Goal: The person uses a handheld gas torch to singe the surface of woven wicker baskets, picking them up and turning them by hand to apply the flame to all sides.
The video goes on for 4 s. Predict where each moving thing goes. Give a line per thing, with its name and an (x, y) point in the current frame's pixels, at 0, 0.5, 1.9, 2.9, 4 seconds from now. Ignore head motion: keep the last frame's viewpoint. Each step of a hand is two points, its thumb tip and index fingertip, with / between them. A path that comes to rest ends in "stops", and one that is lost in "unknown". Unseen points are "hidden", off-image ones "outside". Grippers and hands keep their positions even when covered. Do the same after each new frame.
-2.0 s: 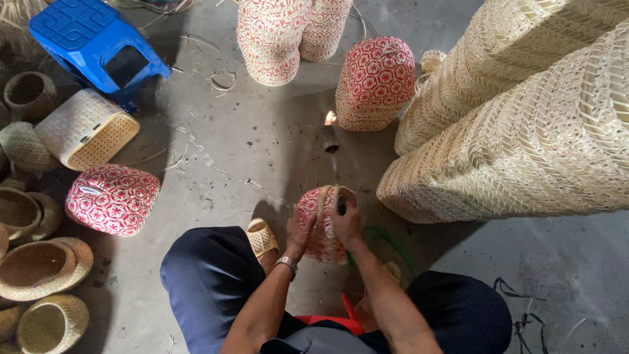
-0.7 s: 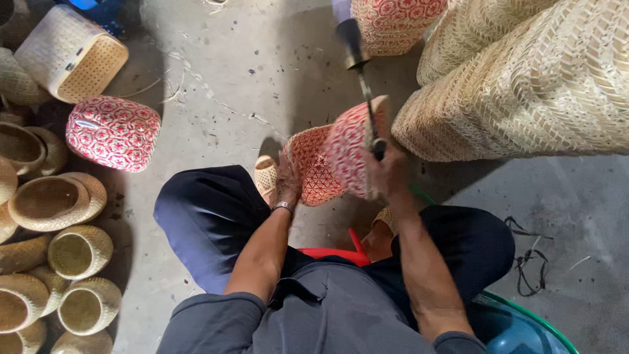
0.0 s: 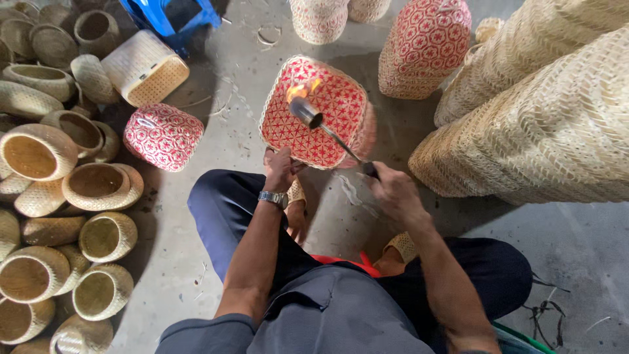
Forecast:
handheld gas torch with green hose: (336, 140) (329, 130) (373, 113) (392, 85) (386, 95)
red-patterned woven basket lid: (313, 111) (311, 110) (275, 85) (315, 111) (334, 151)
left hand: (288, 144)/(286, 136) (284, 148)/(279, 135) (250, 133)/(223, 105) (307, 166)/(309, 158) (293, 161)/(292, 149)
right hand: (367, 177)/(373, 170) (350, 167)/(358, 162) (388, 158)/(395, 161) (369, 150)/(387, 153) (401, 148)/(411, 137)

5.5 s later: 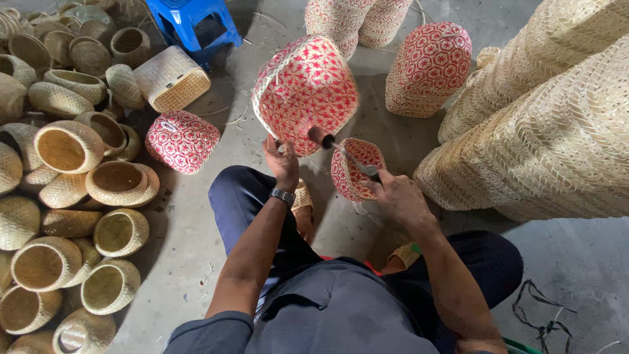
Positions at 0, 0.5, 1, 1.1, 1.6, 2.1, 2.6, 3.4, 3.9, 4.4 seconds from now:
handheld gas torch with green hose: (346, 155) (359, 154) (380, 138) (386, 129) (398, 121) (392, 120) (362, 131) (445, 133) (402, 143) (404, 133)
red-patterned woven basket lid: (305, 95) (289, 85) (292, 91) (295, 89) (308, 101) (327, 121) (340, 132) (291, 103) (316, 105) (315, 114)
left hand: (286, 141)/(278, 127) (276, 138)/(266, 126) (273, 135)/(270, 124) (273, 132)/(269, 124) (275, 125)/(273, 121) (290, 131)/(290, 124) (303, 134)/(303, 123) (296, 87)/(300, 62) (320, 118)/(301, 91) (284, 106)/(288, 101)
right hand: (367, 183)/(378, 183) (379, 183)/(387, 184) (395, 167)/(408, 170) (399, 163)/(413, 167) (409, 155)/(423, 159) (401, 153)/(412, 150) (379, 165)/(390, 164) (457, 175)/(452, 190) (426, 184)/(422, 185) (424, 167)/(427, 185)

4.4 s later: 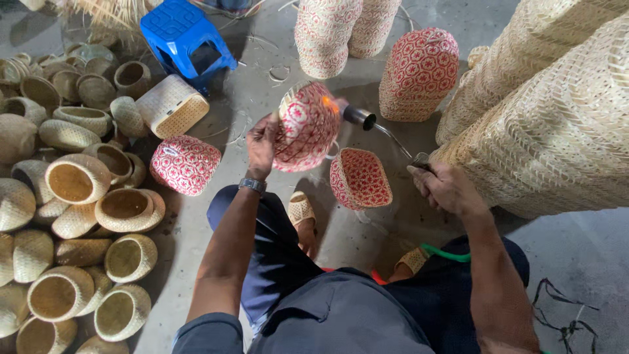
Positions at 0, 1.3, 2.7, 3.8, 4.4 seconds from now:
handheld gas torch with green hose: (390, 137) (401, 121) (384, 118) (347, 153) (394, 131)
red-patterned woven basket lid: (306, 126) (278, 112) (276, 97) (262, 89) (255, 76)
left hand: (275, 121)/(279, 115) (227, 98)/(232, 104) (231, 114)/(233, 96) (229, 124)/(233, 109) (201, 101)/(206, 84)
right hand: (413, 168)/(419, 186) (438, 153)/(448, 171) (413, 156)/(423, 171) (390, 183)/(388, 178) (430, 167)/(433, 183)

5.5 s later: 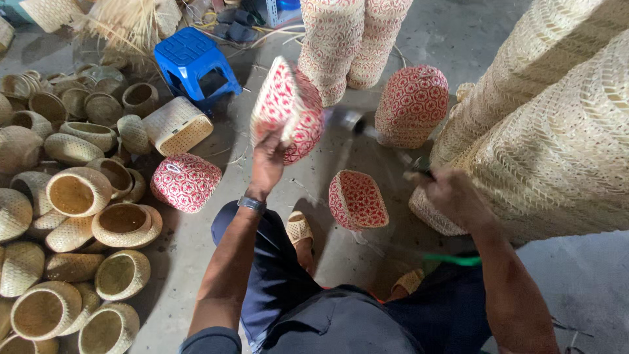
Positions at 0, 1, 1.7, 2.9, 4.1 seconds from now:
handheld gas torch with green hose: (386, 144) (376, 112) (357, 166) (380, 147) (395, 144)
red-patterned woven basket lid: (288, 111) (336, 155) (330, 157) (282, 116) (221, 292)
left hand: (287, 144)/(290, 128) (369, 199)/(367, 179) (296, 171)/(287, 164) (272, 155)/(266, 149) (254, 292)/(225, 290)
right hand: (412, 178)/(416, 182) (390, 156)/(398, 160) (388, 194)/(395, 197) (390, 179)/(401, 171) (416, 184)/(422, 195)

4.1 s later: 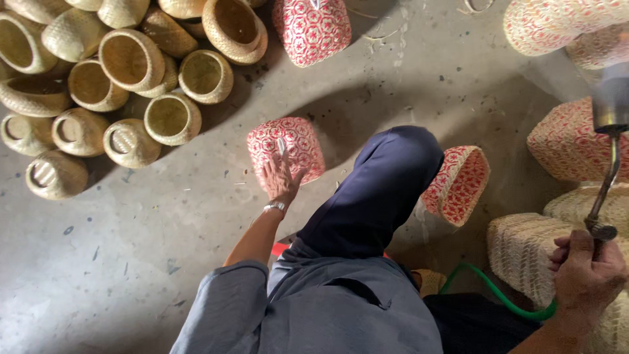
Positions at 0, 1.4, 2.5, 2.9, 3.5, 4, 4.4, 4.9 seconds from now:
handheld gas torch with green hose: (609, 177) (599, 165) (487, 182) (486, 171) (550, 177) (565, 192) outside outside
red-patterned woven basket lid: (285, 153) outside outside stops
red-patterned woven basket lid: (456, 184) (456, 184) (450, 169) (442, 169) (476, 137) (504, 126) (513, 133) (520, 165)
left hand: (305, 170)/(284, 149) (316, 27)/outside (447, 175)/(431, 164) (423, 173)/(418, 153) (439, 150)/(443, 120) (458, 153)/(466, 119) (465, 176)/(469, 155) (463, 153)/(456, 105)
right hand: (579, 235)/(565, 246) (562, 218)/(547, 228) (482, 201)/(483, 211) (480, 197)/(479, 213) (531, 206)/(526, 221) (539, 226)/(531, 232) (569, 228)/(562, 239) (610, 218)/(600, 234)

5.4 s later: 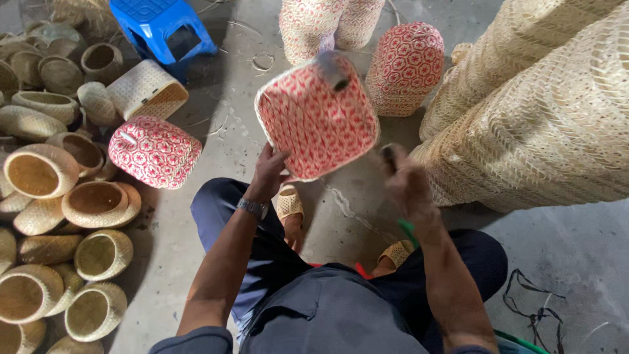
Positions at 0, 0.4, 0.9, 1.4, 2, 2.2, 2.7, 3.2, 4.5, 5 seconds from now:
handheld gas torch with green hose: (362, 113) (337, 137) (323, 140) (335, 154) (379, 126) (391, 126) (414, 119) (371, 116) (396, 95) (388, 134)
red-patterned woven basket lid: (316, 116) (298, 91) (284, 83) (253, 72) (274, 76) (291, 81) (312, 101) (335, 118) (341, 136) (301, 103)
left hand: (288, 153)/(286, 138) (285, 140)/(265, 119) (280, 140)/(253, 119) (258, 129)/(229, 116) (265, 125)/(245, 108) (275, 122)/(259, 102) (284, 121)/(282, 107) (301, 133)/(303, 124) (355, 190)/(347, 187) (283, 127)/(287, 115)
right hand: (382, 155)/(384, 152) (355, 168)/(367, 171) (344, 169)/(357, 172) (360, 185)/(370, 183) (396, 155)/(413, 156) (411, 157)/(429, 160) (428, 148)/(440, 149) (395, 147)/(403, 146) (389, 145)/(400, 155) (425, 170)/(423, 178)

